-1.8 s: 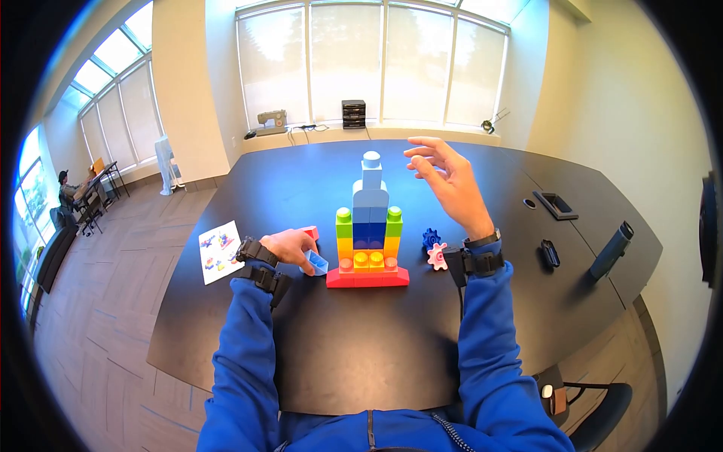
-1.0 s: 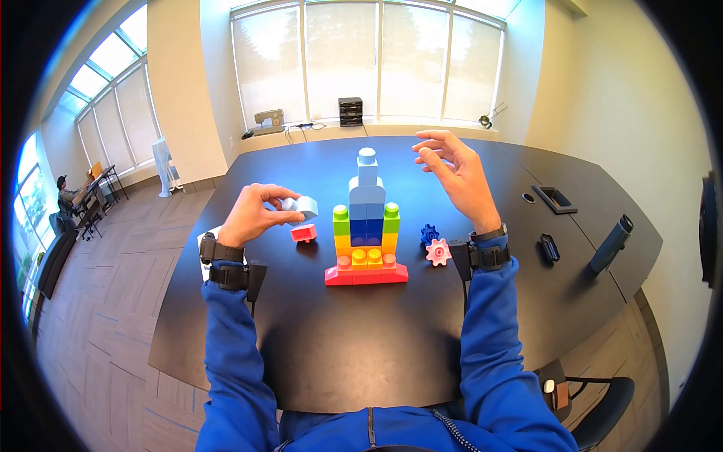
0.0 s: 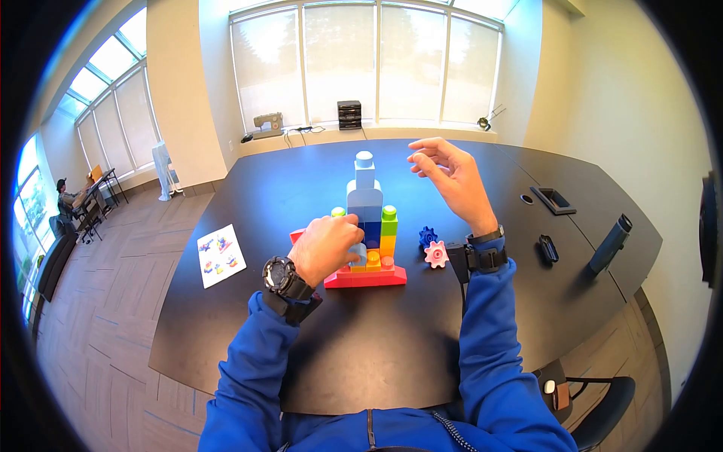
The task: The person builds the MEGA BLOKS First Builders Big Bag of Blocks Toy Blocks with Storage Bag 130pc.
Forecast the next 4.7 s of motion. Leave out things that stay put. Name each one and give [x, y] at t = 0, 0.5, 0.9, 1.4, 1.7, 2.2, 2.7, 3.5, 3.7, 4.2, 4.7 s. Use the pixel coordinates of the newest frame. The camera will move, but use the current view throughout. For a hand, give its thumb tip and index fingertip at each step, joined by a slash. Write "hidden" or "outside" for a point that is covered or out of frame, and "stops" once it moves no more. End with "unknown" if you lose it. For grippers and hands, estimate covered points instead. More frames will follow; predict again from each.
light blue rounded block: [357, 254] [355, 254] [341, 247] stops
coral red rounded block: [297, 236] [297, 236] [297, 236] [290, 193] [339, 205] [377, 246] [375, 255] [367, 237] stops
pink toy gear: [436, 254] [436, 254] [436, 254] [436, 254] [436, 254] [436, 254] [436, 254] [436, 254] [433, 260] [412, 254] [402, 260]
multicolored block tower with red base: [367, 231] [367, 231] [367, 231] [367, 231] [367, 231] [367, 231] [363, 229] [358, 223] [353, 219] [348, 216] [347, 214]
left hand: [352, 255]/[350, 242] [353, 253]/[345, 244] [302, 224]/[300, 209] [288, 194]/[290, 175] [335, 216]/[336, 181] [350, 220]/[333, 178] [358, 233]/[356, 212] [349, 278]/[351, 242] [346, 273]/[346, 237] [345, 267]/[340, 231] [345, 266]/[338, 227]
right hand: [416, 155]/[410, 146] [411, 159]/[405, 151] [411, 156]/[406, 149] [390, 171]/[388, 152] [363, 193]/[357, 179] [387, 234]/[385, 229] [385, 240]/[384, 241] [429, 233]/[438, 232] [430, 252]/[432, 246] [410, 252]/[410, 247] [402, 259]/[399, 256]

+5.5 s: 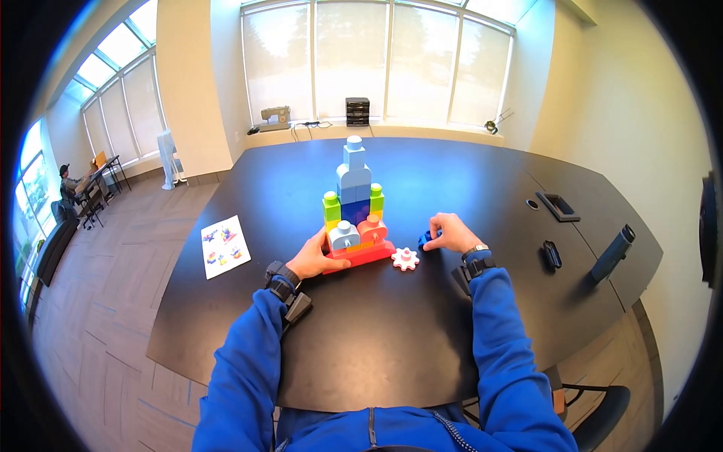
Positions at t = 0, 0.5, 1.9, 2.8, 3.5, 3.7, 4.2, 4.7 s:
pink toy gear: [406, 259] [406, 259] [406, 259] [380, 240] [374, 241] [372, 241] [372, 240] [377, 237]
dark blue toy gear: [427, 241] [426, 242] [346, 240] stops
right hand: [426, 242]/[434, 227] [434, 242]/[427, 231] [384, 213]/[395, 219] [380, 239]/[384, 234] [372, 238]/[376, 235] [372, 237]/[374, 234] [373, 238]/[370, 232] [381, 232]/[374, 222]

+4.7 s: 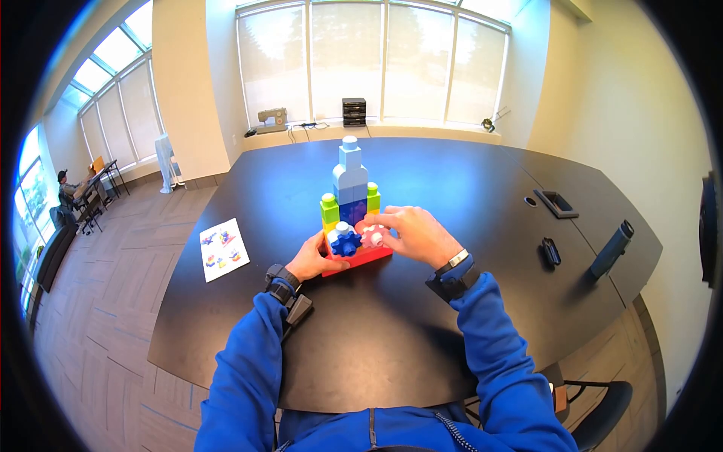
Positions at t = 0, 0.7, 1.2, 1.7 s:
left hand: [348, 262]/[344, 229] [345, 260]/[330, 210] [346, 265]/[337, 210] [351, 259]/[327, 182]
right hand: [379, 233]/[372, 223] [399, 240]/[391, 232] [400, 222]/[386, 200] [400, 212]/[380, 181]

